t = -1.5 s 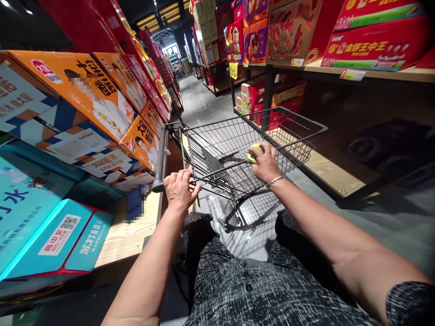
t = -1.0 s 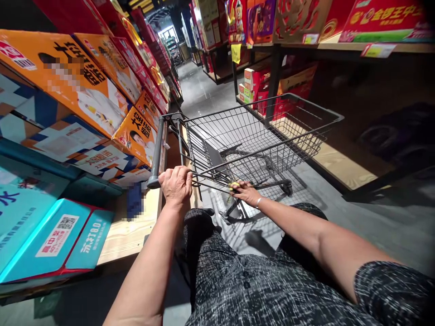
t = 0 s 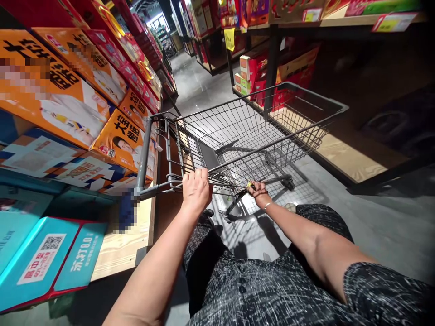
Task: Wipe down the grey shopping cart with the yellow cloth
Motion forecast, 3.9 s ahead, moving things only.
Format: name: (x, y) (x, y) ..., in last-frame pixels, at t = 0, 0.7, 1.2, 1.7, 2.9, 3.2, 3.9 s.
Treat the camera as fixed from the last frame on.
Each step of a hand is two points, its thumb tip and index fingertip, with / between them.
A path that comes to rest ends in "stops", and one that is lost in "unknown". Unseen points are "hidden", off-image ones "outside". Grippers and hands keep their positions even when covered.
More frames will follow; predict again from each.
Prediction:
grey wire shopping cart: (237, 147) (232, 148) (230, 151) (226, 150) (220, 145) stops
yellow cloth: (250, 187) (222, 168) (218, 161) (299, 121) (238, 161) (245, 170) (254, 141)
left hand: (207, 182)/(204, 175) (210, 184)/(205, 175) (208, 182)/(208, 165) (213, 177)/(207, 166) (206, 174)/(209, 163) (204, 175)/(210, 165) (215, 167)/(219, 157)
right hand: (252, 192)/(245, 189) (222, 179)/(210, 179) (222, 176)/(209, 172) (300, 128)/(292, 119) (239, 169)/(229, 167) (247, 177)/(238, 176) (255, 153)/(246, 148)

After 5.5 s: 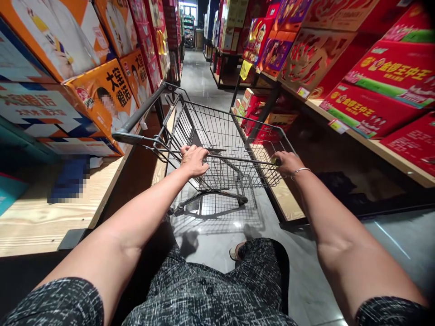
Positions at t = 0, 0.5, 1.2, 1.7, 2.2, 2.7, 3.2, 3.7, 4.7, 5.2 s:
grey wire shopping cart: (217, 148) (219, 150) (232, 154) (232, 151) (233, 151) (232, 146) (234, 145) (228, 148) (232, 150) (231, 153)
yellow cloth: (276, 160) (276, 177) (222, 191) (244, 183) (238, 205) (268, 187) (238, 204) (247, 184) (244, 201) (225, 193)
left hand: (207, 163)/(209, 157) (205, 161)/(207, 152) (229, 162)/(225, 165) (224, 154)/(221, 157) (242, 178)/(248, 170) (237, 170)/(243, 166) (233, 164)/(237, 164) (232, 170)/(235, 171) (226, 168)/(228, 169) (229, 168)/(229, 175)
right hand: (279, 168)/(272, 160) (280, 185)/(273, 171) (224, 202)/(217, 200) (244, 194)/(235, 189) (238, 210)/(232, 210) (265, 199)/(255, 192) (239, 212)/(232, 207) (245, 196)/(235, 185) (245, 220)/(231, 209) (218, 208)/(213, 203)

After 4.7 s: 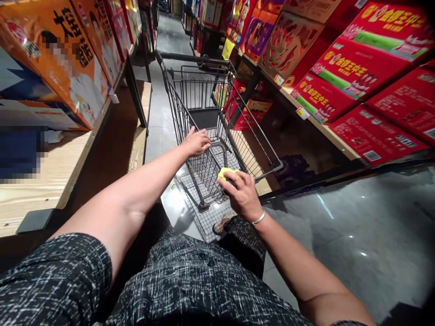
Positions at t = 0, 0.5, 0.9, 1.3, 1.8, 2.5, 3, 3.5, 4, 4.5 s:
grey wire shopping cart: (215, 129) (215, 132) (217, 130) (220, 127) (222, 126) (221, 127) (223, 126) (226, 126) (225, 125) (223, 123)
yellow cloth: (226, 174) (209, 170) (196, 192) (210, 168) (214, 163) (193, 188) (198, 168) (197, 189) (209, 158) (199, 188)
left hand: (210, 146)/(211, 148) (212, 146)/(213, 154) (208, 148)/(208, 148) (204, 152)/(206, 153) (191, 150)/(195, 150) (198, 149)/(197, 163) (189, 145)/(185, 155) (195, 158)/(193, 159) (186, 151)/(177, 155) (183, 151)/(178, 152)
right hand: (227, 190)/(215, 182) (202, 184)/(198, 180) (196, 202)/(192, 204) (216, 179)/(207, 163) (216, 173)/(208, 169) (193, 196)/(189, 199) (199, 180)/(188, 177) (193, 192)/(194, 198) (207, 171)/(196, 166) (195, 194)/(194, 193)

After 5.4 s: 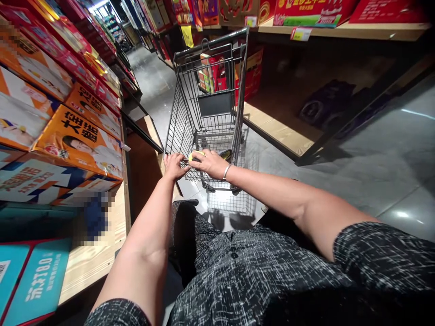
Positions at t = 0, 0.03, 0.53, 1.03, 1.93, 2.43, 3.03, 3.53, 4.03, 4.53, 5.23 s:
grey wire shopping cart: (211, 113) (211, 114) (209, 114) (209, 111) (203, 115) (198, 117) (196, 122) (200, 125) (218, 134) (224, 134) (229, 132)
yellow cloth: (194, 157) (195, 158) (211, 173) (213, 176) (216, 180) (194, 155) (203, 132) (201, 144) (190, 170) (202, 190) (217, 187)
left hand: (189, 166)/(187, 161) (188, 167)/(186, 162) (202, 154)/(210, 155) (196, 153)/(203, 163) (194, 160)/(199, 170) (186, 162)/(196, 169) (193, 169)/(197, 169) (182, 169)/(192, 174) (176, 164)/(190, 171) (191, 169)/(190, 177) (191, 169)/(190, 177)
right hand: (199, 165)/(190, 165) (203, 166)/(192, 166) (219, 183)/(211, 184) unknown

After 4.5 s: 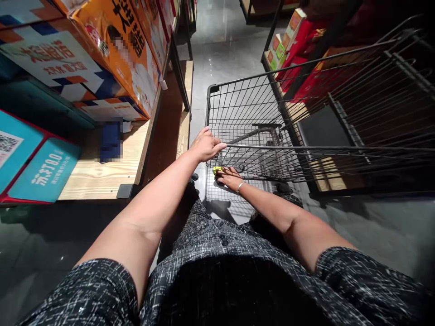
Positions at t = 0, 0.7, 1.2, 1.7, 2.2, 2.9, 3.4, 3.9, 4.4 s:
grey wire shopping cart: (292, 127) (298, 128) (304, 126) (308, 124) (298, 125) (287, 123) (291, 125) (284, 124) (287, 123)
yellow cloth: (217, 169) (232, 174) (269, 145) (221, 134) (314, 138) (229, 168) (263, 150) (237, 165) (363, 131)
left hand: (226, 145)/(218, 152) (226, 144)/(218, 152) (225, 144)/(221, 148) (216, 126)/(219, 134) (225, 143)/(220, 138) (234, 136)/(220, 147) (226, 134)/(211, 144) (224, 131)/(210, 140) (220, 131)/(217, 131)
right hand: (221, 180)/(216, 180) (231, 183)/(227, 181) (266, 162)/(255, 157) (219, 151)/(211, 142) (304, 156)/(296, 147) (231, 179)/(225, 177) (258, 165)/(249, 161) (239, 177)/(233, 173) (336, 151)/(348, 131)

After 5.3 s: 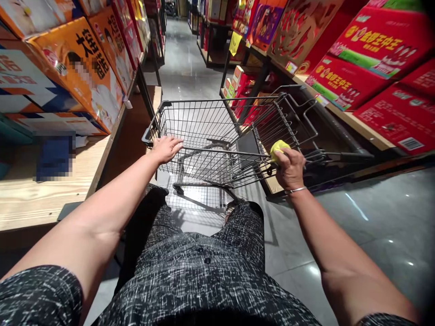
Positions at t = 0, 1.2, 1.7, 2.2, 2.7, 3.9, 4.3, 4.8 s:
grey wire shopping cart: (232, 142) (220, 136) (219, 134) (220, 136) (220, 136) stops
yellow cloth: (279, 150) (218, 163) (195, 169) (219, 172) (229, 170) (253, 149) (221, 137) (322, 153)
left hand: (183, 145)/(184, 144) (199, 143)/(195, 147) (198, 142)/(198, 142) (199, 141)/(198, 143) (195, 139)/(194, 141) (192, 138)/(192, 139) (208, 146)/(216, 131) (216, 152)/(218, 143)
right hand: (277, 162)/(272, 152) (219, 175)/(211, 172) (195, 178)/(189, 177) (219, 181)/(212, 178) (231, 182)/(224, 178) (242, 165)/(236, 154) (216, 149)/(208, 142) (300, 165)/(297, 156)

